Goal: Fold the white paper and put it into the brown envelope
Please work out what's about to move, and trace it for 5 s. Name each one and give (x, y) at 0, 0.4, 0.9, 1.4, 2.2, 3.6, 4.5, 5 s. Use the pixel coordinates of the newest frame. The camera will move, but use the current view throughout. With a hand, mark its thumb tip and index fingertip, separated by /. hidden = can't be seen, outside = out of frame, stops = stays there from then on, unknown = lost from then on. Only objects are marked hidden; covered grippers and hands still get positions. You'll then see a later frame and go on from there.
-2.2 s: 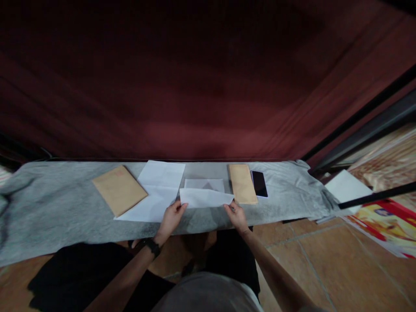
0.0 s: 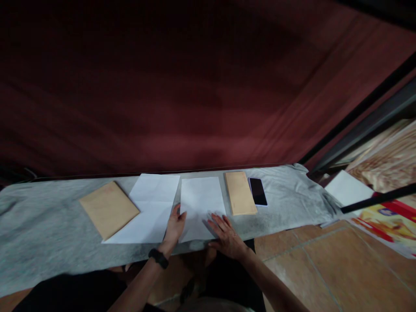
left hand: (185, 212)/(182, 206) (186, 220)/(182, 211) (210, 210)/(212, 199) (186, 244)/(194, 226) (180, 229)/(182, 227) (183, 199)/(180, 199) (182, 201)/(181, 198) (208, 201)/(207, 191)
right hand: (211, 242)/(208, 223) (223, 237)/(212, 225) (218, 237)/(211, 225) (218, 237)/(211, 229) (224, 224)/(220, 222) (215, 201)/(220, 193) (203, 205)/(207, 193) (209, 206)/(208, 194)

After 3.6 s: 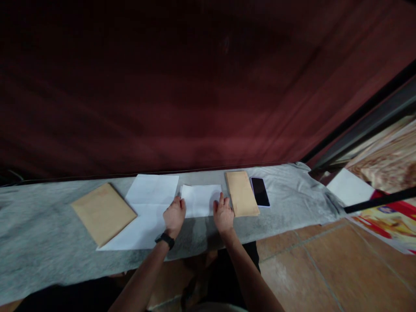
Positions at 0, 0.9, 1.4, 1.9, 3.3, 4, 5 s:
left hand: (183, 201)/(179, 201) (182, 203)/(180, 200) (209, 203)/(208, 192) (195, 202)/(196, 191) (195, 211)/(191, 200) (191, 218)/(185, 206) (200, 208)/(200, 196)
right hand: (216, 203)/(222, 194) (204, 207)/(208, 195) (210, 208)/(209, 195) (197, 200)/(198, 190) (210, 197)/(217, 187) (211, 215)/(218, 202) (204, 207)/(204, 197)

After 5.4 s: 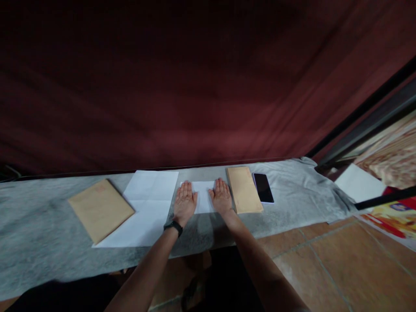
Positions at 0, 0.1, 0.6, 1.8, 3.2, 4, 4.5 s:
white sheet of paper: (202, 197) (202, 197) (201, 196) (204, 216) stops
left hand: (195, 194)/(189, 184) (195, 194)/(189, 184) (197, 204)/(194, 192) (183, 226)/(178, 218) (199, 215)/(198, 201) (194, 211)/(188, 198) (198, 226)/(192, 211)
right hand: (211, 191)/(217, 181) (213, 191)/(219, 181) (222, 198)/(220, 195) (221, 218)/(223, 214) (210, 219)/(211, 208) (212, 211)/(217, 197) (212, 211)/(217, 198)

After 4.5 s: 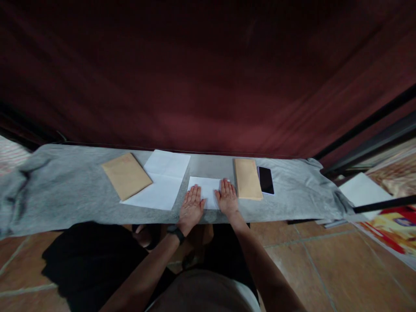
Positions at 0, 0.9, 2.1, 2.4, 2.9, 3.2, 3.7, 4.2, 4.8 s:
left hand: (203, 201)/(200, 188) (197, 204)/(192, 192) (211, 201)/(215, 189) (209, 219)/(215, 207) (209, 224)/(213, 210) (209, 224)/(214, 209) (208, 225)/(210, 208) (198, 217)/(193, 200) (207, 208)/(202, 192)
right hand: (217, 191)/(222, 181) (217, 212)/(221, 199) (217, 212)/(221, 198) (218, 211)/(221, 198) (207, 198)/(205, 189) (209, 185)/(209, 176) (214, 208)/(215, 195) (219, 211)/(223, 197) (218, 212)/(224, 197)

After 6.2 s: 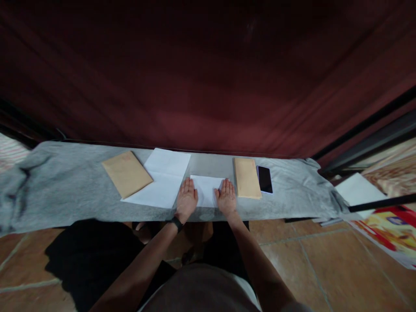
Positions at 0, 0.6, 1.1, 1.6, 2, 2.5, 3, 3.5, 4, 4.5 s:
white sheet of paper: (208, 192) (210, 188) (217, 178) (209, 186) (209, 191) (209, 192) (209, 192) (209, 192) (209, 191) (215, 187)
left hand: (196, 191)/(192, 180) (198, 190)/(194, 187) (202, 192)/(199, 188) (193, 193)/(191, 182) (192, 192)/(189, 179) (207, 199)/(203, 187) (204, 194)/(201, 183) (202, 198)/(200, 186) (203, 207)/(203, 194) (206, 202)/(211, 192)
right hand: (216, 190)/(225, 181) (206, 204)/(212, 186) (231, 186)/(225, 178) (226, 194)/(228, 189) (219, 203)/(220, 190) (216, 204)/(218, 192) (219, 199)/(222, 189) (225, 200)/(227, 190) (224, 198)/(226, 201) (223, 202)/(222, 201)

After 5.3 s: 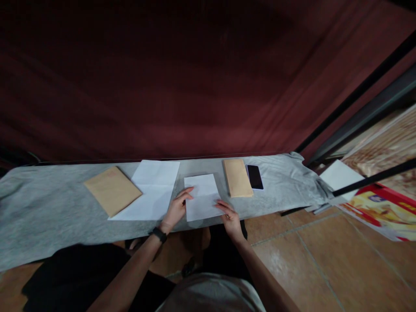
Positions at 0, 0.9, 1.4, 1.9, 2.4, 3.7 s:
left hand: (189, 203)/(194, 202) (189, 220)/(194, 216) (190, 199)/(190, 203) (190, 192)/(189, 194) (190, 193)/(189, 193) (196, 199)/(193, 186)
right hand: (221, 214)/(214, 207) (221, 214)/(215, 211) (219, 200)/(217, 202) (219, 196)/(218, 197) (214, 194)/(214, 189) (203, 197)/(206, 186)

